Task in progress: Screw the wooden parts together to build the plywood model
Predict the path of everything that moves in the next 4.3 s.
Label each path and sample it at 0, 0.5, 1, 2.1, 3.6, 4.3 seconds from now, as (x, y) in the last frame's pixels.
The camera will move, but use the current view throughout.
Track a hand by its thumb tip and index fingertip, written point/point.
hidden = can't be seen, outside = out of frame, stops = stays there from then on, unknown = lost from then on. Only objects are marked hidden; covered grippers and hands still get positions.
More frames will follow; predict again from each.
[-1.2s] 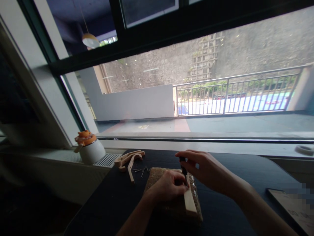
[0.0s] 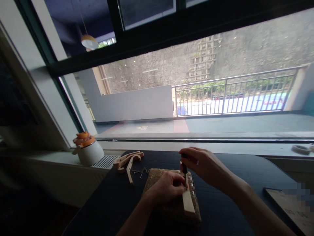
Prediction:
left hand: (186, 189)/(189, 191) (186, 189)/(189, 191) (185, 184)/(187, 177) (188, 162)/(189, 153) (185, 163)/(187, 160) (182, 194)/(191, 176)
right hand: (183, 159)/(178, 154) (183, 162)/(176, 156) (187, 160)/(179, 155) (190, 193)/(182, 187) (198, 169)/(191, 163) (183, 158)/(180, 157)

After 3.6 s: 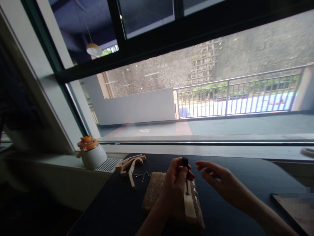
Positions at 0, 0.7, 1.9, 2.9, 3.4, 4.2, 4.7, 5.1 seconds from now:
small black screwdriver: (186, 172) (186, 170) (184, 173) (182, 179) (184, 175) (184, 170) (182, 175) (182, 175)
left hand: (186, 166)/(188, 163) (184, 198)/(193, 179) (185, 209)/(192, 194) (185, 207)/(191, 195) (184, 203)/(193, 197) (190, 194)/(194, 197) (190, 194)/(194, 196) (190, 194)/(195, 194)
right hand: (199, 173)/(192, 166) (184, 161)/(181, 160) (184, 165)/(176, 164) (182, 178)/(175, 180) (184, 171)/(178, 170) (183, 162)/(178, 160) (182, 165)/(174, 166) (182, 166)/(174, 166)

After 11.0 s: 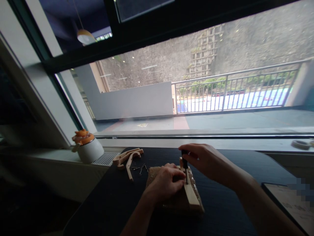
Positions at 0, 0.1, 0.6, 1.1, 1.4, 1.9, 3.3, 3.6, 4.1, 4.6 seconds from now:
left hand: (185, 182)/(188, 181) (185, 182)/(189, 181) (185, 182)/(189, 181) (186, 182)/(188, 181) (185, 182)/(189, 181) (186, 182)/(189, 179) (187, 170)/(187, 165) (187, 168)/(186, 166) (186, 170)/(187, 166) (186, 169)/(189, 167)
right hand: (185, 155)/(177, 151) (185, 155)/(177, 150) (184, 154)/(178, 151) (186, 154)/(178, 152) (187, 154)/(178, 151) (185, 154)/(180, 152) (184, 155)/(179, 157) stops

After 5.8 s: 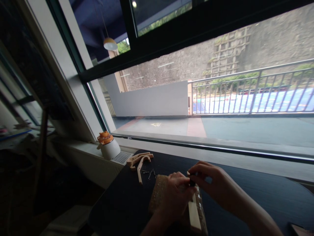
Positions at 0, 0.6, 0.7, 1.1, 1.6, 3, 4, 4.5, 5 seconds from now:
left hand: (193, 189)/(195, 187) (192, 190)/(195, 188) (192, 189)/(195, 188) (193, 189)/(196, 190) (194, 188)/(196, 191) (193, 190)/(197, 193) (194, 189)/(195, 195) (197, 197)/(199, 192) (195, 192)/(199, 189)

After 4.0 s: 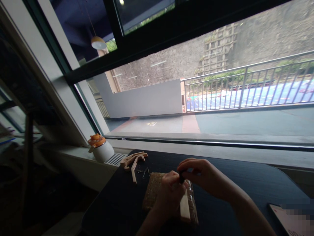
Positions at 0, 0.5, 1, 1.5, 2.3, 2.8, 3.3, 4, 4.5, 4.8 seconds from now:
left hand: (184, 183)/(185, 188) (187, 189)/(188, 185) (185, 185)/(188, 182) (185, 184)/(189, 183) (184, 183)/(190, 185) (183, 182)/(191, 181) stops

